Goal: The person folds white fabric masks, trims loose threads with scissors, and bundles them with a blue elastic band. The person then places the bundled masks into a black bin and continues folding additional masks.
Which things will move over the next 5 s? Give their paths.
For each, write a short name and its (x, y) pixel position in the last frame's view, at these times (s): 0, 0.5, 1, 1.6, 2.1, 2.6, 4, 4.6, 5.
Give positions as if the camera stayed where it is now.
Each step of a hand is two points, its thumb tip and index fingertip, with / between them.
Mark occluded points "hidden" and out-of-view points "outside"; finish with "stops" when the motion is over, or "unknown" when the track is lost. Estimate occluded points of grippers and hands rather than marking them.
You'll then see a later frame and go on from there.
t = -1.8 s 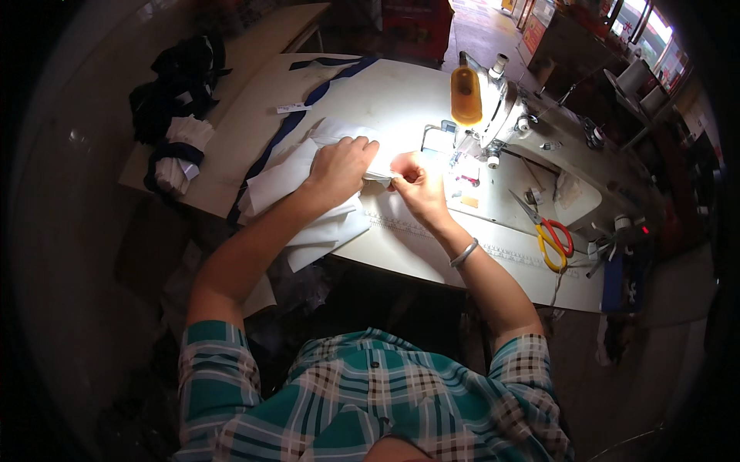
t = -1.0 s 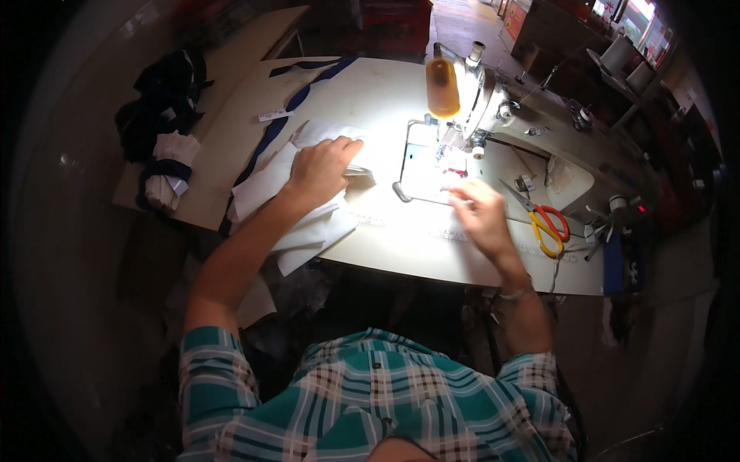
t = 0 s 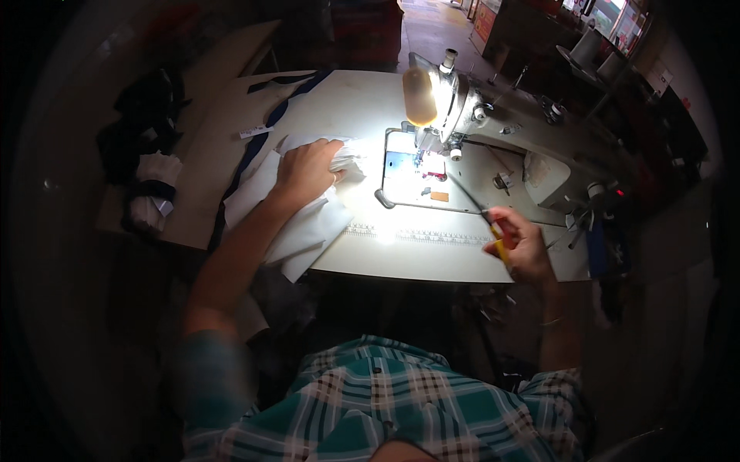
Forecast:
scissors with red and yellow handles: (489, 222) (416, 203) (414, 192) (418, 185) (357, 185) (355, 191) (341, 245) (343, 248) (331, 242)
stack of white fabric masks: (301, 213) (315, 211) (315, 211) (326, 219) (294, 221) (254, 267) (267, 294) (265, 305) (264, 311)
left hand: (341, 174)/(339, 149) (350, 164)/(341, 143) (352, 166)/(344, 142) (359, 171)/(353, 144) (257, 195)/(246, 180) (179, 282)/(196, 291) (206, 341)/(216, 325) (235, 363)/(224, 341) (234, 362)/(224, 340)
right hand: (482, 245)/(490, 212) (422, 187)/(406, 225) (411, 180)/(398, 210) (406, 186)/(408, 202) (337, 181)/(351, 195) (340, 187)/(360, 202) (328, 243)/(361, 266) (330, 237)/(361, 279) (314, 242)/(351, 263)

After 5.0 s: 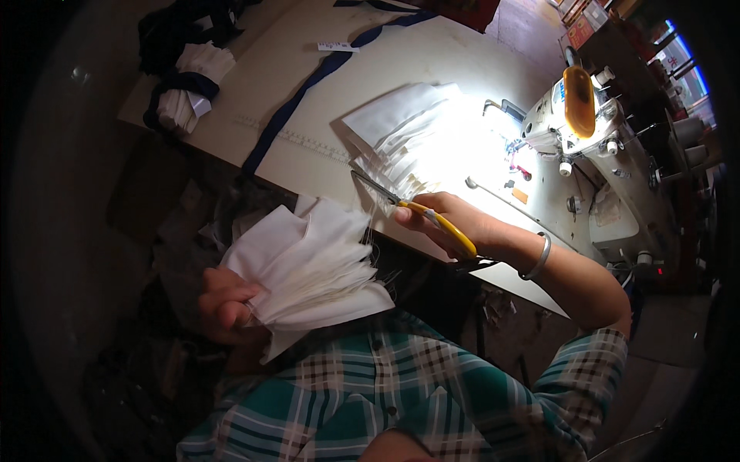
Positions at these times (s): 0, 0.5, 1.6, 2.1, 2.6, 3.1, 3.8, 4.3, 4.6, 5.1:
scissors with red and yellow handles: (421, 215) (483, 215) (525, 218) (496, 191) (473, 183) (464, 185) (579, 251) (588, 252) stops
stack of white fabric masks: (308, 271) (280, 294) (456, 126) (448, 128) (454, 130) (454, 128) (456, 142) (431, 127) (431, 127) (425, 134)
left hand: (254, 329)/(246, 298) (209, 346)/(196, 305) (409, 61)/(404, 75) (407, 69)/(405, 73) (414, 85)/(378, 47) (407, 87)/(366, 50) (454, 148)/(439, 92) (401, 49)/(398, 59) (397, 130)/(377, 89) (379, 103)/(348, 74)
right hand: (394, 205)/(414, 234) (499, 195)/(474, 230) (496, 194)/(460, 214) (478, 160)/(453, 198) (430, 171)/(454, 167) (428, 194)/(454, 173) (578, 262)/(585, 243) (479, 143)/(482, 115) (442, 49)/(456, 55) (415, 58)/(435, 85)

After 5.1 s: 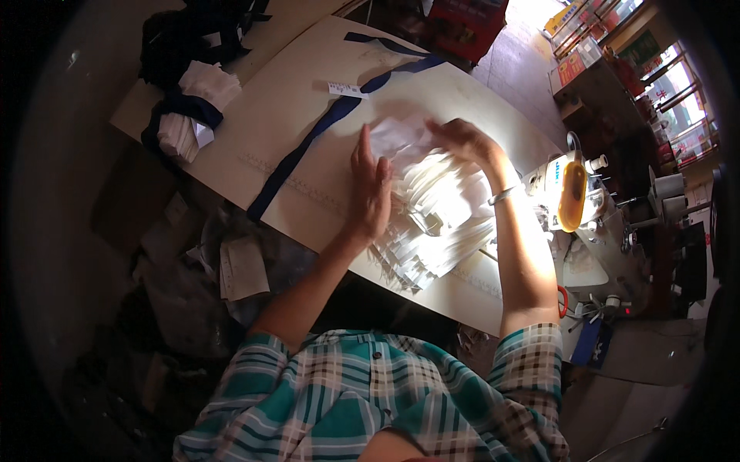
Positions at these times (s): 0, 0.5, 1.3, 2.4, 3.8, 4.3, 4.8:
stack of white fabric masks: (430, 204) (428, 204) (404, 184) (419, 200) (412, 205) (412, 205) (398, 201)
left hand: (391, 168)/(361, 128) (389, 194)/(352, 160) (332, 121)/(323, 108) (365, 149)/(348, 129) (359, 205)/(332, 172) (354, 199)/(339, 165) (409, 129)/(382, 101)
right hand: (424, 114)/(436, 137) (439, 120)/(442, 133) (397, 111)/(402, 110) (434, 103)/(434, 119) (479, 155)/(464, 165) (493, 176)/(478, 163) (472, 274)/(454, 273)

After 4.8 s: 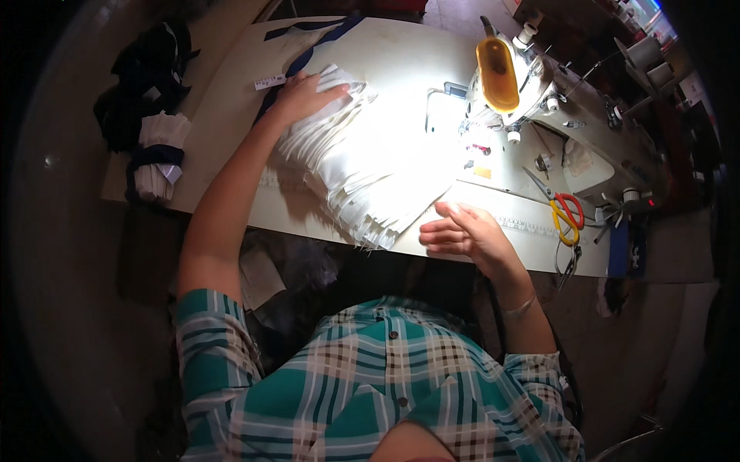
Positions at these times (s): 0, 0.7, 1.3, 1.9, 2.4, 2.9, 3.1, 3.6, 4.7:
stack of white fabric masks: (364, 162) (353, 172) (353, 141) (283, 100) (279, 99) (289, 113) (299, 105) (305, 110) (311, 107)
long dark blue fabric band: (295, 67) (295, 67) (295, 67) (335, 31) (338, 28) (330, 58) (326, 38) (281, 83) (305, 65)
left hand: (343, 91)/(314, 78) (323, 139)/(304, 146) (314, 126)/(316, 128) (256, 106)/(261, 109) (236, 117)/(243, 122) (248, 103)/(251, 105) (259, 93)/(260, 105) (253, 108)/(253, 115) (285, 120)/(276, 121)
right hand: (448, 205)/(435, 212) (412, 163)/(407, 175) (384, 117)/(376, 119) (287, 65)/(297, 66) (310, 46)/(321, 49) (328, 67)/(328, 70) (321, 52)/(318, 50) (285, 96)/(280, 83) (353, 108)/(350, 116)

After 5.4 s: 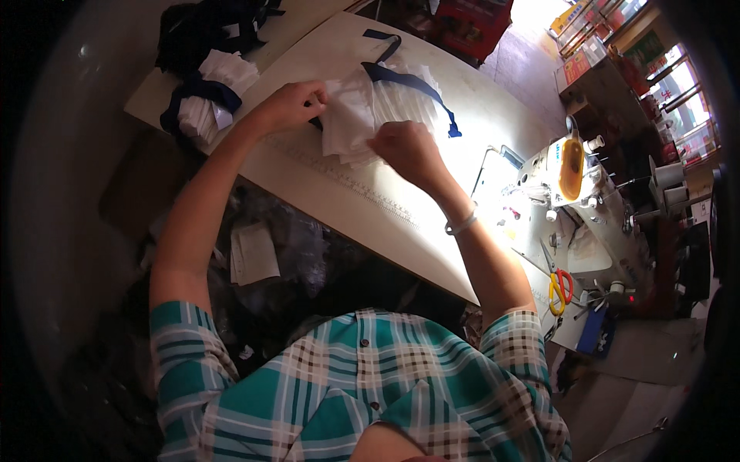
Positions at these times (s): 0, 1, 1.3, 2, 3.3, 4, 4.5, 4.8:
stack of white fabric masks: (376, 113) (390, 113) (382, 126) (382, 126) (391, 123) stops
long dark blue fabric band: (402, 80) (425, 49) (329, 64) (364, 89) (363, 106) (367, 101) (372, 103) (373, 104)
left hand: (323, 107)/(318, 104) (344, 125)/(342, 112) (330, 121)/(328, 108) (347, 101)/(351, 92) (292, 117)/(279, 111) (267, 101)/(264, 91) (350, 105)/(344, 114) (343, 96)/(344, 110)
right hand: (381, 137)/(384, 139) (445, 49)/(443, 51) (344, 66)/(342, 77) (364, 63)/(351, 89) (433, 89)/(435, 116) (429, 97)/(438, 117) stops

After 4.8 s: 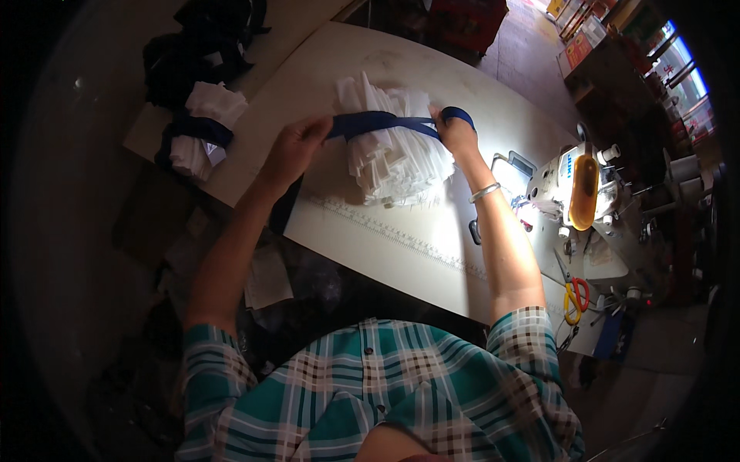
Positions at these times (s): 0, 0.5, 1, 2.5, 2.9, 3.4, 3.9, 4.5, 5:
stack of white fabric masks: (393, 142) (389, 152) (395, 165) (393, 182) (392, 188) (392, 187) (375, 197) (384, 177) (383, 177)
long dark blue fabric band: (370, 121) (374, 139) (388, 154) (394, 173) (395, 182) (395, 179) (399, 197) (355, 217) (380, 166)
left hand: (334, 120)/(338, 133) (290, 132)/(285, 160) (348, 138)/(357, 130) (327, 186)/(327, 177) (332, 210)/(339, 194) (348, 203)/(329, 156) (354, 208)/(335, 151) (299, 243)/(312, 220) (336, 218)/(335, 207)
right hand: (429, 107)/(438, 123) (451, 107)/(456, 111) (409, 129)/(403, 123) (422, 161)/(420, 143) (421, 150)/(420, 141) (429, 148)/(427, 132) (392, 220)/(369, 134) (375, 189)/(391, 133) (416, 147)/(414, 122)

